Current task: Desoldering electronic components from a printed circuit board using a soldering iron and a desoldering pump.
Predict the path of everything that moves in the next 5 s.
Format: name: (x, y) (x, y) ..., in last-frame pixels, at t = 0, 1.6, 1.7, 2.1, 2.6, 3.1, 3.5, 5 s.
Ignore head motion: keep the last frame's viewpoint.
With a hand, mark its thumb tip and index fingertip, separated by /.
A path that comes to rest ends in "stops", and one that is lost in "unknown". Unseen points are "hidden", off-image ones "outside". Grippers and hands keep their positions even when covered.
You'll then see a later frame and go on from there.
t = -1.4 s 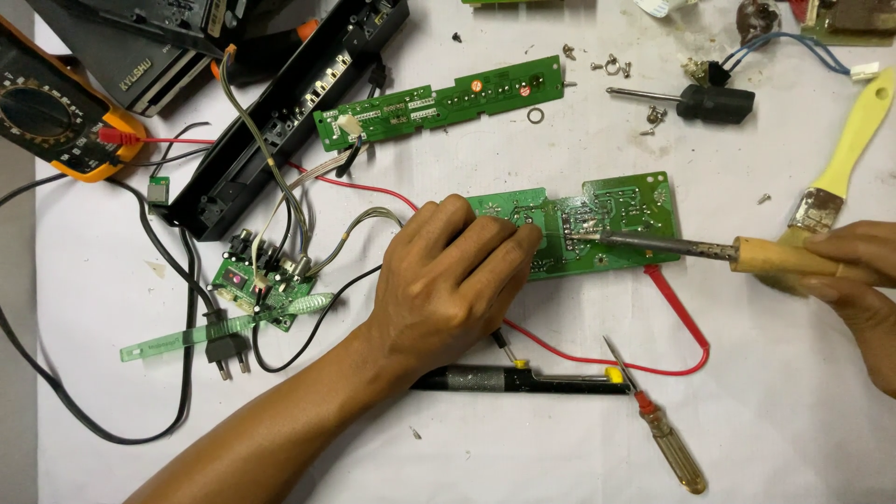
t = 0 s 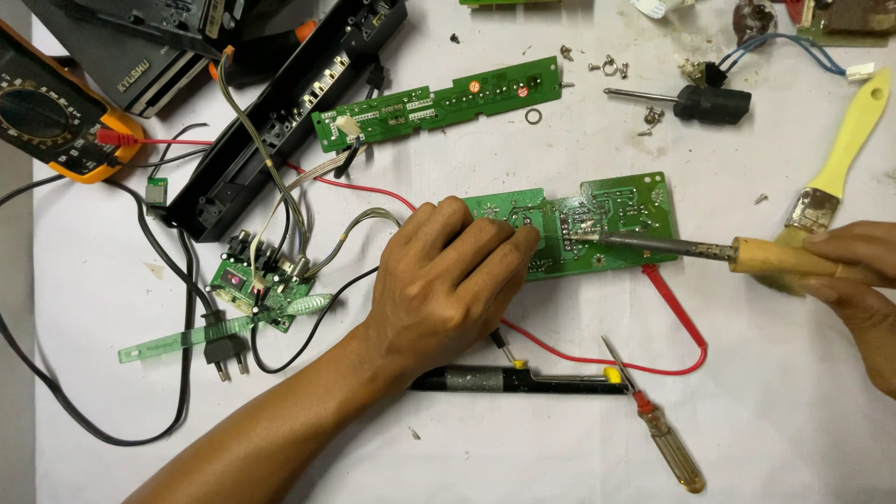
soldering iron with wooden handle: (742, 255) (816, 199) (798, 198) (706, 194) (683, 199) (677, 200) (671, 201) (739, 264)
left hand: (522, 230)/(526, 236) (519, 315)/(459, 291) (522, 333)/(457, 299) (506, 283)/(459, 192) (495, 279)/(452, 200) (496, 278)/(453, 199) (495, 279)/(451, 200) (540, 290)/(501, 188)
right hand: (821, 274)/(819, 244) (861, 241)/(865, 203) unknown

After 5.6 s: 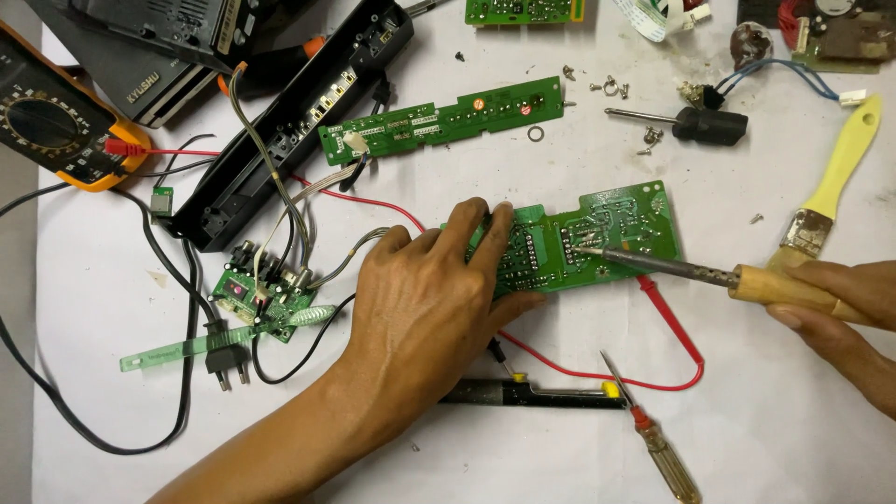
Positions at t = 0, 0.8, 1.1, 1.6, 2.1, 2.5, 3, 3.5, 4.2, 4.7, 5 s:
soldering iron with wooden handle: (741, 283) (735, 279) (734, 279) (734, 279) (736, 279) (737, 279) (733, 278) (736, 278) (732, 265) stops
right hand: (800, 319)/(798, 265) (776, 308)/(773, 283) (785, 314)/(785, 268) (785, 313)/(787, 278) (786, 320)/(790, 261) (782, 310)/(784, 271) (781, 312)/(785, 265) (782, 315)/(790, 267) (777, 301)/(786, 252) stops

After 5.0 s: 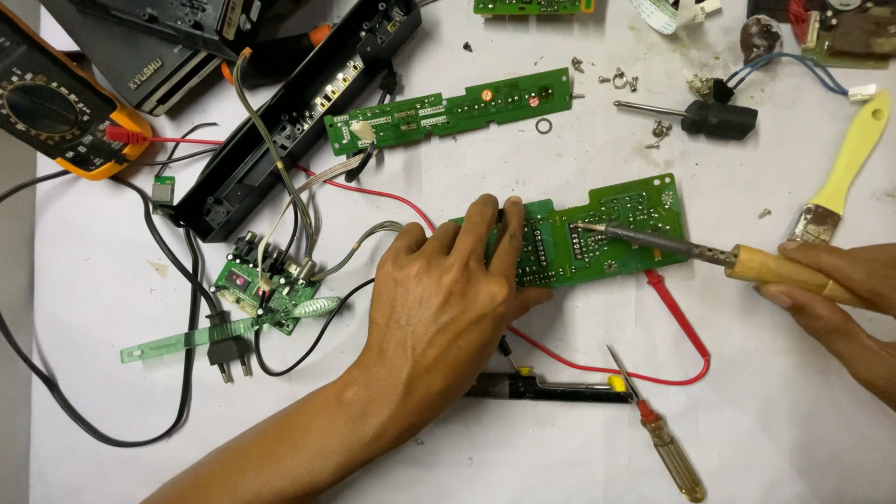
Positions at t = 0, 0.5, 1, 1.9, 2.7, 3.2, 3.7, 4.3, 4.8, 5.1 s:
soldering iron with wooden handle: (736, 262) (734, 259) (745, 250) (681, 170) (744, 273) stops
right hand: (779, 297)/(792, 247) (774, 295)/(787, 248) (798, 284)/(800, 240) (669, 215)/(688, 201) (801, 297)/(787, 277) (790, 298)/(783, 276) (794, 295)/(780, 274) (786, 297)/(778, 286) (788, 299)/(777, 293) (793, 302)/(788, 270)

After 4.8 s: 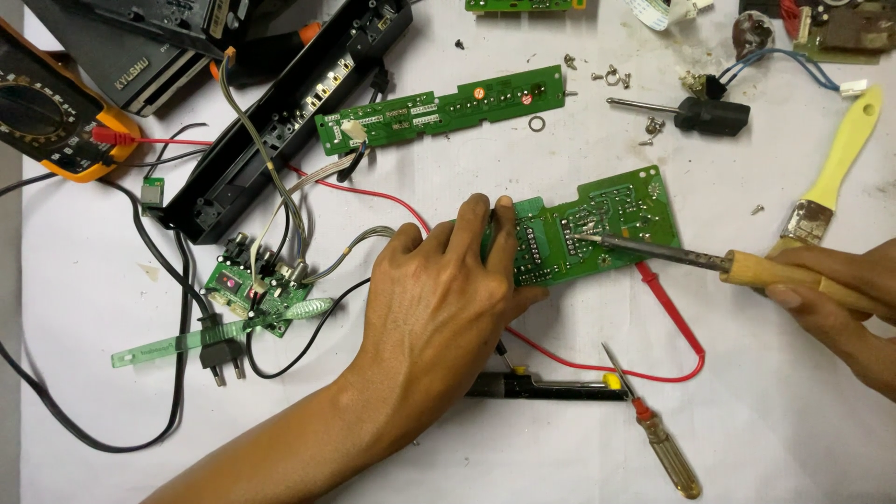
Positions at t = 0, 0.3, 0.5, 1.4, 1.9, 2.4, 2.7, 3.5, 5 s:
soldering iron with wooden handle: (732, 266) (733, 265) (735, 263) (741, 266) (735, 269) (744, 272) (734, 272) (737, 270) (792, 193)
wide green notched circuit board: (549, 238) (548, 238) (547, 239) (545, 235) (548, 235) (553, 234) (552, 234) (553, 233) (570, 241)
left hand: (543, 287)/(501, 207) (554, 285)/(501, 198) (550, 283)/(501, 195) (543, 281)/(503, 193) (541, 284)/(507, 194) (539, 285)/(511, 194) (540, 281)/(511, 194) (539, 281)/(513, 193) (564, 281)/(524, 194)
right hand: (783, 293)/(771, 288) (788, 296)/(783, 265) (792, 295)/(785, 263) (795, 299)/(789, 253) (790, 303)/(784, 255) (795, 297)/(791, 262) (790, 302)/(787, 262) (792, 304)/(786, 258) (832, 231)/(819, 213)

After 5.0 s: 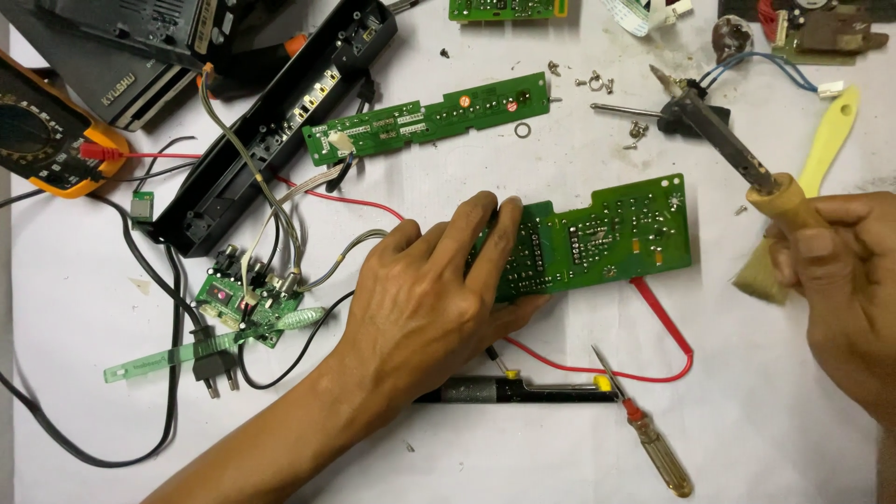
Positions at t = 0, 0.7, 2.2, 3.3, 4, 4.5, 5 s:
soldering iron with wooden handle: (776, 195) (757, 238) (729, 270) (712, 284) stops
wide green notched circuit board: (557, 246) (547, 243) (524, 239) (514, 238) stops
blue spool of solder wire: hidden hidden hidden (422, 258) (444, 281) (455, 275) (456, 267)
left hand: (553, 286)/(511, 202) (542, 285)/(496, 202) (510, 298)/(494, 191) (470, 271)/(452, 271) (466, 283)/(482, 272) (480, 275)/(493, 260) (493, 257)/(496, 255)
right hand: (814, 232)/(802, 214) (806, 271)/(814, 232) (778, 296)/(774, 257) (765, 312)/(758, 267) (763, 310)/(752, 272) (761, 313)/(752, 277) (760, 317)/(756, 275)

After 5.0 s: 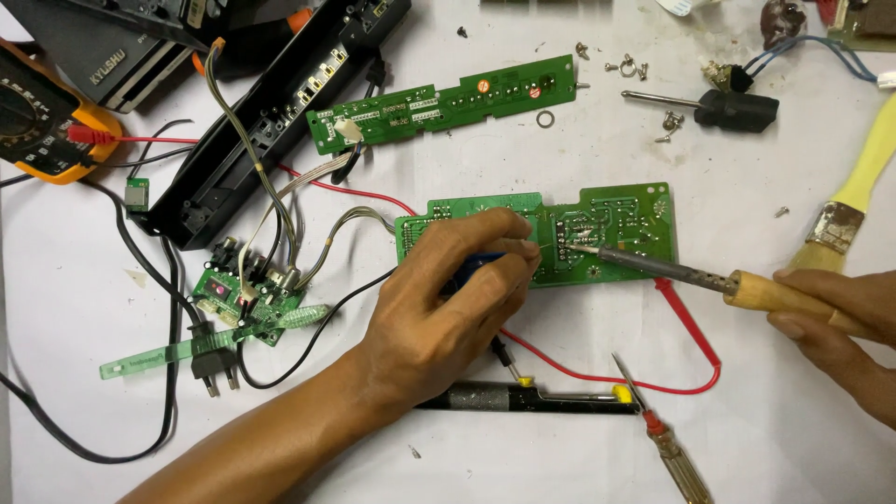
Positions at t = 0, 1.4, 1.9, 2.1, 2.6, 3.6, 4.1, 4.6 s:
left hand: (517, 261)/(521, 260) (519, 252)/(501, 268) (521, 248)/(510, 253) stops

